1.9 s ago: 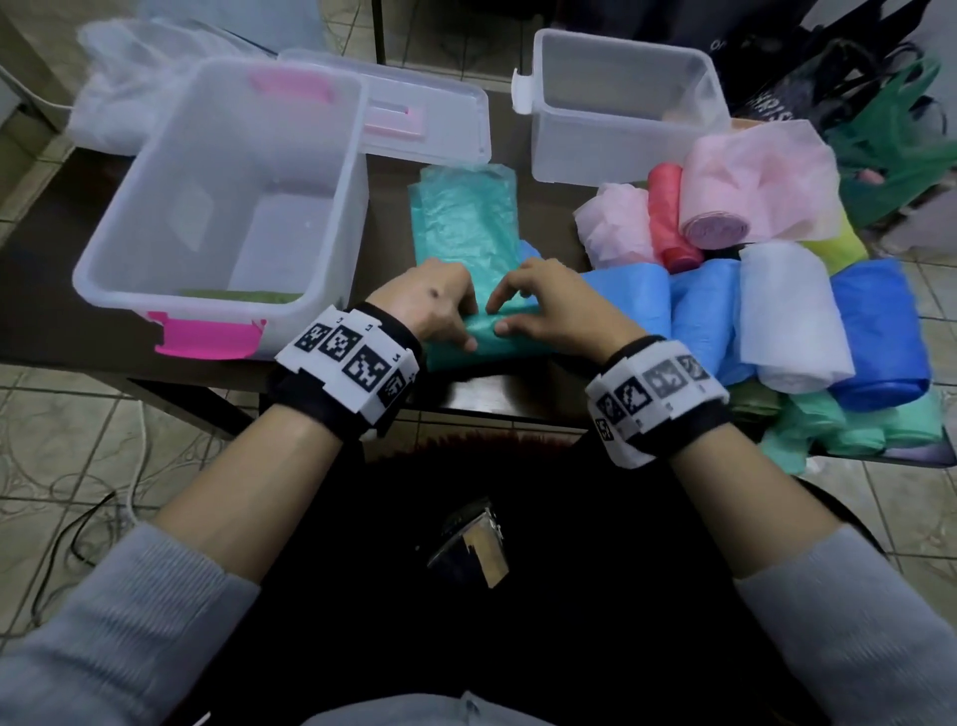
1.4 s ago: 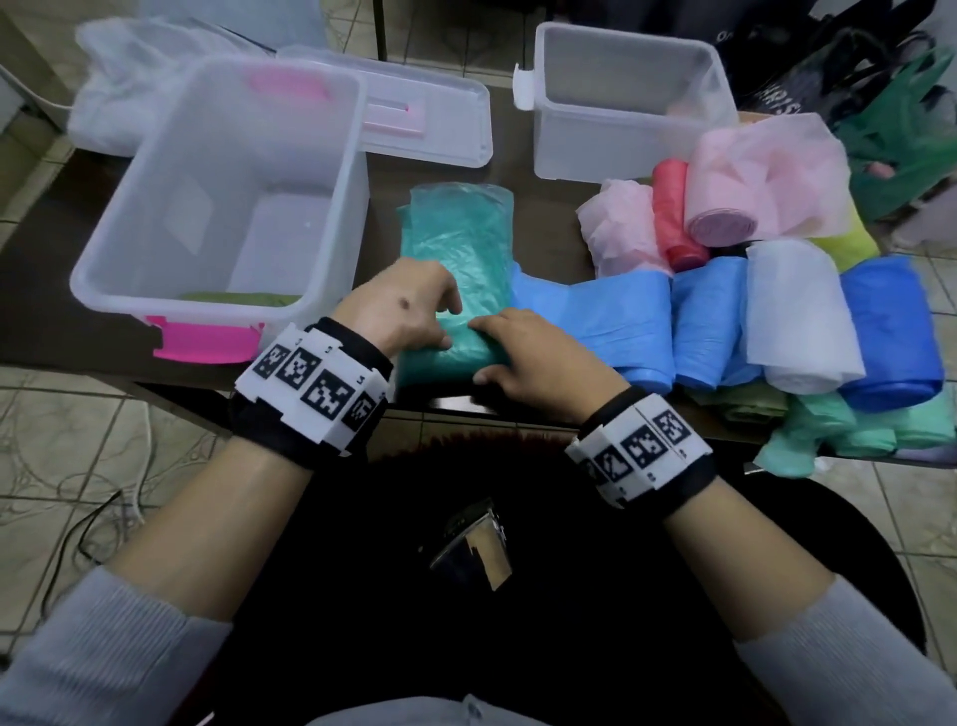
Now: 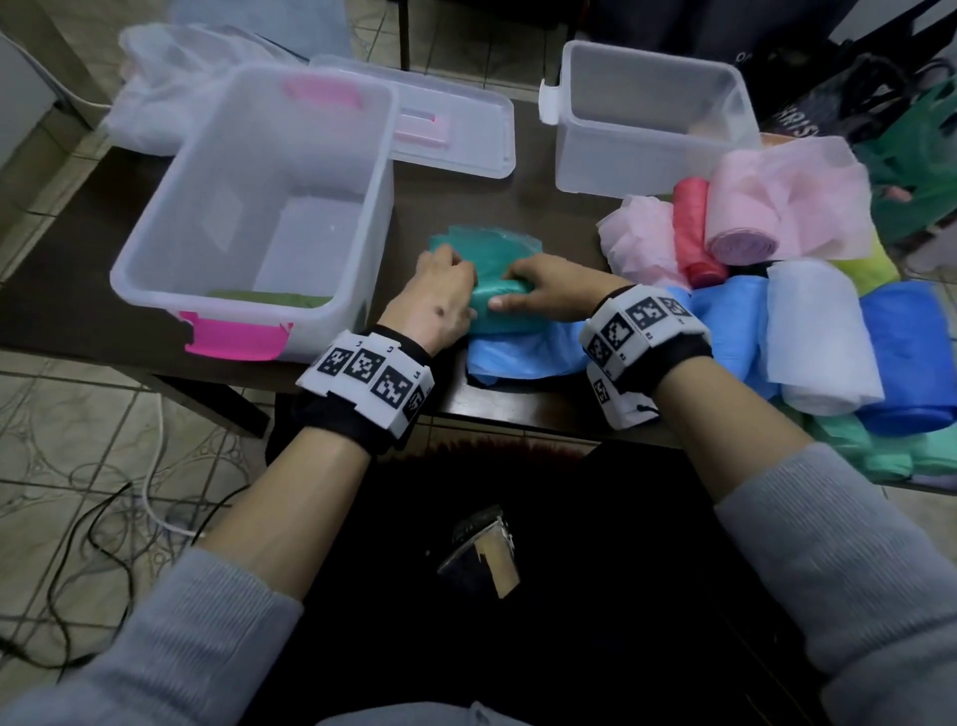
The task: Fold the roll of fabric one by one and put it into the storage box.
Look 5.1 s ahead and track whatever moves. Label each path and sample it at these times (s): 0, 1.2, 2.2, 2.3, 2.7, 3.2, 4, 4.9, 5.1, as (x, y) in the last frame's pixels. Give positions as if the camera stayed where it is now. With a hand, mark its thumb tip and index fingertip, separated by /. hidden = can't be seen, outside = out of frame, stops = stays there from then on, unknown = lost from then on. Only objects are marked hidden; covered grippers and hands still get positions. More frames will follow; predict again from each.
clear storage box with pink latches: (269, 213) (269, 213) (277, 226) (276, 224) (273, 177) (286, 163) (294, 203) (282, 215) (282, 215)
teal fabric roll: (490, 287) (477, 268) (354, 118) (300, 117) (233, 195) (283, 262) (294, 274) stops
light blue fabric roll: (550, 347) (550, 347) (550, 347) (550, 347) (550, 347) (550, 347) (550, 347) (611, 343) (598, 338)
left hand: (471, 302)/(468, 275) (449, 285)/(472, 247) (138, 207)/(181, 269) (130, 212)/(168, 272) (122, 281)/(159, 279) (129, 291)/(162, 278) (141, 209)/(179, 229) (558, 333)/(538, 293) (524, 348)/(511, 303)
right hand: (487, 302)/(504, 289) (453, 310)/(490, 271) (343, 104)/(361, 128) (295, 98)/(321, 111) (238, 219)/(269, 165) (264, 254)/(285, 228) (392, 197)/(367, 196) (681, 299)/(683, 308) (680, 302)/(680, 311)

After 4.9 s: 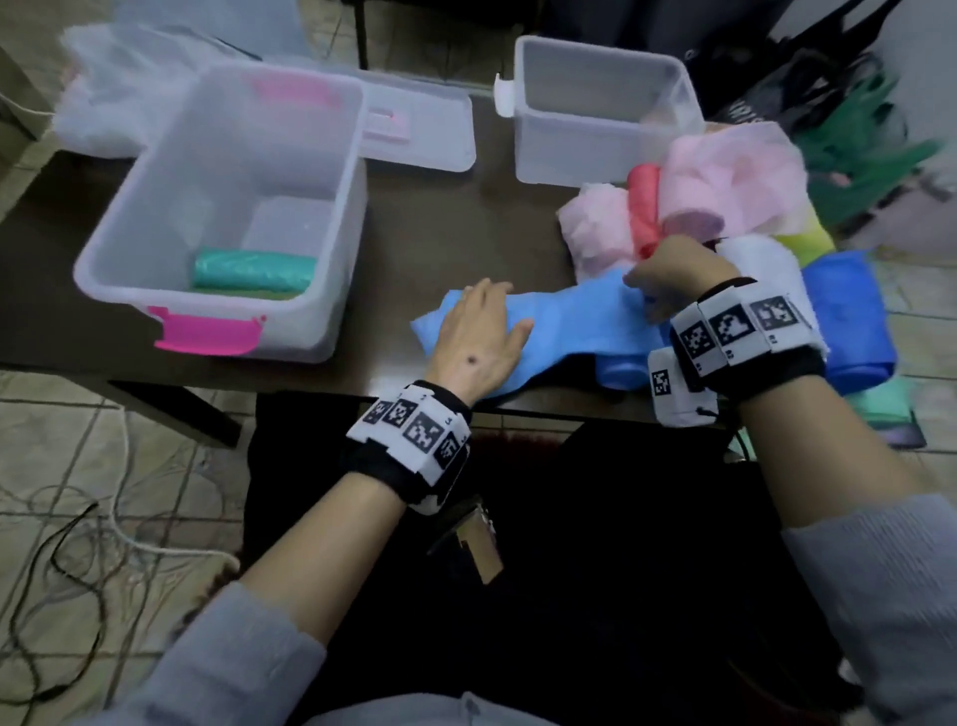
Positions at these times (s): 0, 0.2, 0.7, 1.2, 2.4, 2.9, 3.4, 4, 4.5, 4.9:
light blue fabric roll: (576, 325) (563, 321) (549, 323) (553, 116) (498, 317) (484, 318) (480, 321) (483, 287) (482, 286) (501, 302)
left hand: (523, 317)/(502, 280) (492, 334)/(477, 291) (463, 325)/(455, 277) (463, 179)/(515, 239) (521, 280)/(506, 239) (521, 289)/(508, 231) (508, 281)/(501, 220) (470, 319)/(489, 302) (479, 370)/(484, 312) (491, 375)/(486, 350)
right hand: (638, 278)/(641, 288) (638, 282)/(638, 290) (553, 305)/(592, 300) (539, 151)/(575, 88) (517, 406)/(497, 328) (504, 394)/(494, 364) (478, 408)/(486, 361) (479, 339)/(487, 322) (503, 302)/(495, 295) (513, 365)/(505, 327)

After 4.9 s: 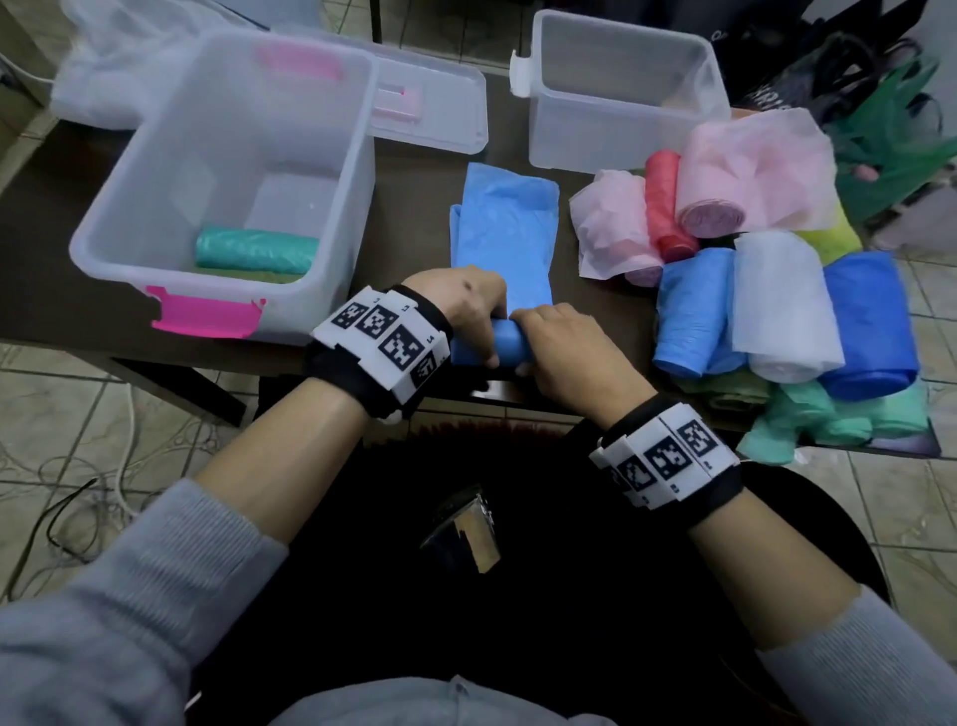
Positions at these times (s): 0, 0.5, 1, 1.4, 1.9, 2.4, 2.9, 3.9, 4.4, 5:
light blue fabric roll: (508, 292) (519, 275) (512, 273) (515, 301) (520, 287) (511, 320) (513, 309) (506, 292) (508, 293) (485, 302)
left hand: (495, 367)/(491, 341) (498, 313)/(504, 290) (484, 333)/(495, 301) (491, 354)/(507, 303) (488, 346)/(504, 288) (484, 370)/(499, 331) (493, 318)/(511, 304) (479, 319)/(498, 271) (475, 314)/(496, 268) (440, 191)/(434, 122)
right hand: (518, 358)/(512, 318) (512, 336)/(516, 321) (533, 314)/(522, 287) (531, 353)/(522, 326) (525, 319)/(522, 282) (519, 381)/(515, 351) (506, 339)/(510, 308) (513, 314)/(510, 278) (501, 332)/(527, 287) (480, 313)/(502, 318)

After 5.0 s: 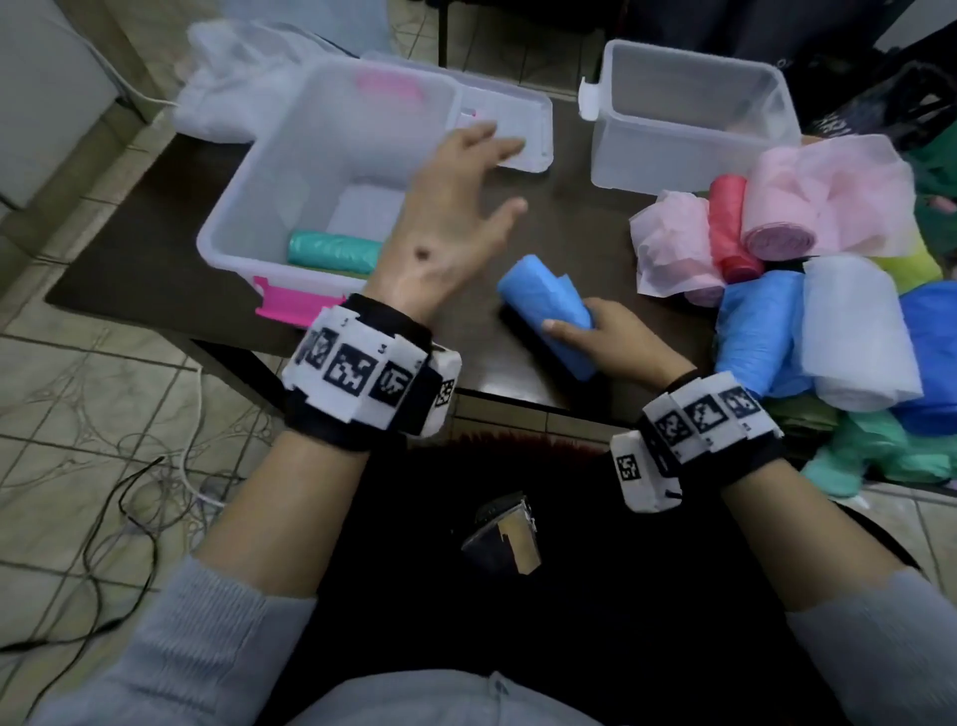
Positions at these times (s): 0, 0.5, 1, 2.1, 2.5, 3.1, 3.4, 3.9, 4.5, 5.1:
clear storage box with pink latches: (336, 195) (347, 204) (335, 179) (402, 173) (368, 183) (374, 199) (354, 195) stops
light blue fabric roll: (549, 311) (438, 153) (307, 100) (373, 218) stops
large pink fabric roll: (819, 198) (819, 198) (819, 198) (819, 198) (819, 198) (819, 198) (819, 198) (851, 195) (817, 184) (576, 227)
left hand: (521, 204)/(520, 142) (242, 210)/(256, 233) (206, 244)/(244, 289) (242, 222)/(269, 230) (236, 204)/(269, 238) (248, 163)/(218, 141) (464, 184)/(468, 142) (560, 310)/(547, 275) (558, 322)/(539, 278) (531, 312)/(504, 265)
right hand: (541, 323)/(561, 329) (444, 156)/(442, 190) (324, 119)/(353, 64) (358, 156)/(345, 119) (449, 167)/(443, 191) (457, 183)/(455, 188) (498, 189)/(496, 185) (762, 180)/(804, 146) (761, 199)/(790, 206) (577, 257)/(601, 222)

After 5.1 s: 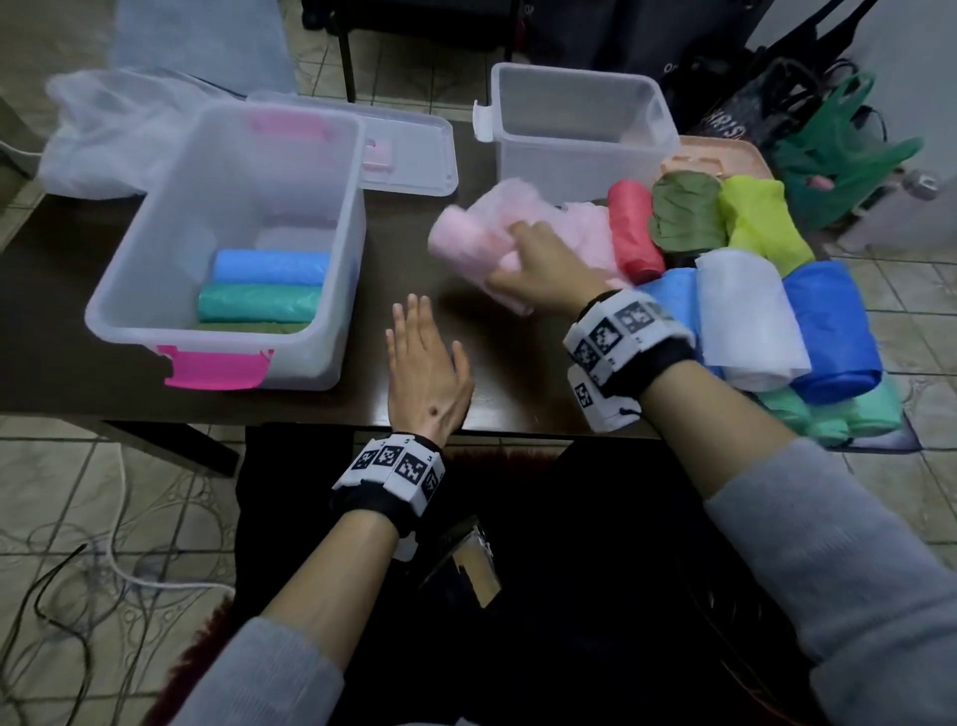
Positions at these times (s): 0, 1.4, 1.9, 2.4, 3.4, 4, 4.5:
large pink fabric roll: (493, 242) (478, 328) (484, 320) (481, 340) (486, 338) (474, 321) (474, 322)
left hand: (451, 338)/(418, 294) (487, 295)/(450, 307) (471, 206)/(436, 169) (495, 326)/(494, 281) (472, 336)/(470, 325) (461, 373)/(460, 328) (455, 369)/(455, 313)
right hand: (488, 278)/(507, 241) (478, 404)/(472, 356) (491, 403)/(466, 358) (492, 411)/(460, 357) (485, 379)/(476, 331) (489, 339)/(481, 322) (475, 353)/(468, 318)

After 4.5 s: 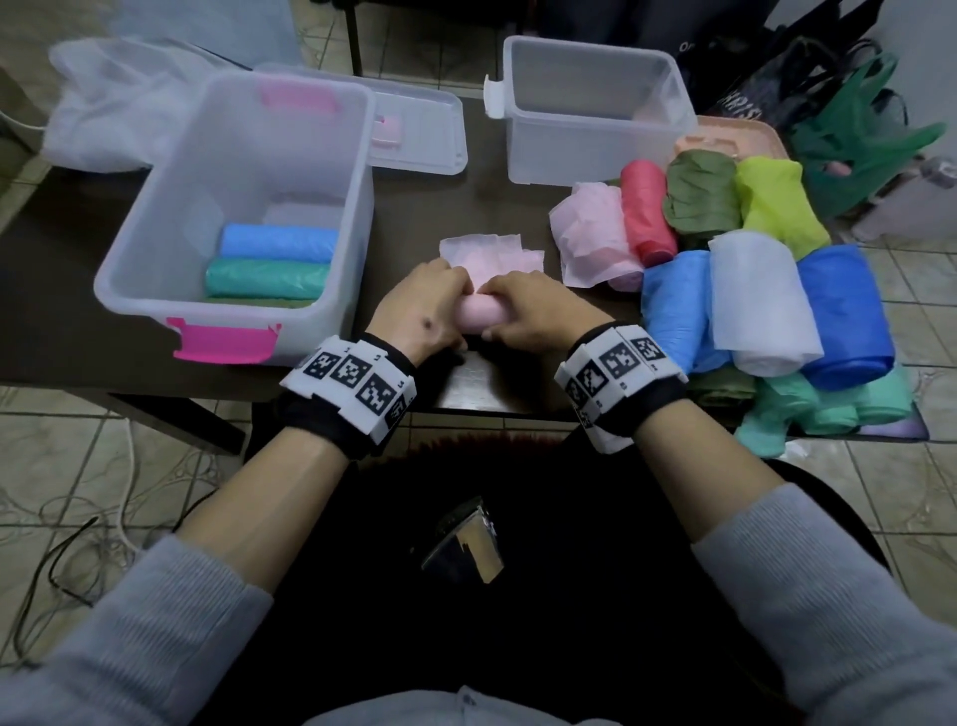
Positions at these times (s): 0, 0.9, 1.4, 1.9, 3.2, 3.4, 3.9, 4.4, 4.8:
clear storage box with pink latches: (250, 219) (250, 219) (250, 219) (250, 219) (281, 199) (303, 188) (340, 187) (297, 187) (301, 216)
large pink fabric roll: (481, 302) (475, 327) (485, 326) (481, 329) (192, 30) (263, 118) (309, 157) (317, 203) (317, 203)
left hand: (462, 349)/(463, 292) (476, 338)/(473, 295) (469, 336)/(471, 302) (464, 319)/(477, 296) (109, 305)/(136, 295) (118, 298)/(153, 295) (137, 285)/(172, 283) (128, 250)/(151, 245) (139, 231)/(144, 227)
right hand: (483, 333)/(476, 298) (485, 359)/(480, 316) (480, 377)/(481, 285) (465, 351)/(491, 311) (204, 52)/outside (273, 139)/(298, 83) (305, 136)/(324, 128) (391, 142)/(415, 84) (415, 191)/(416, 200)

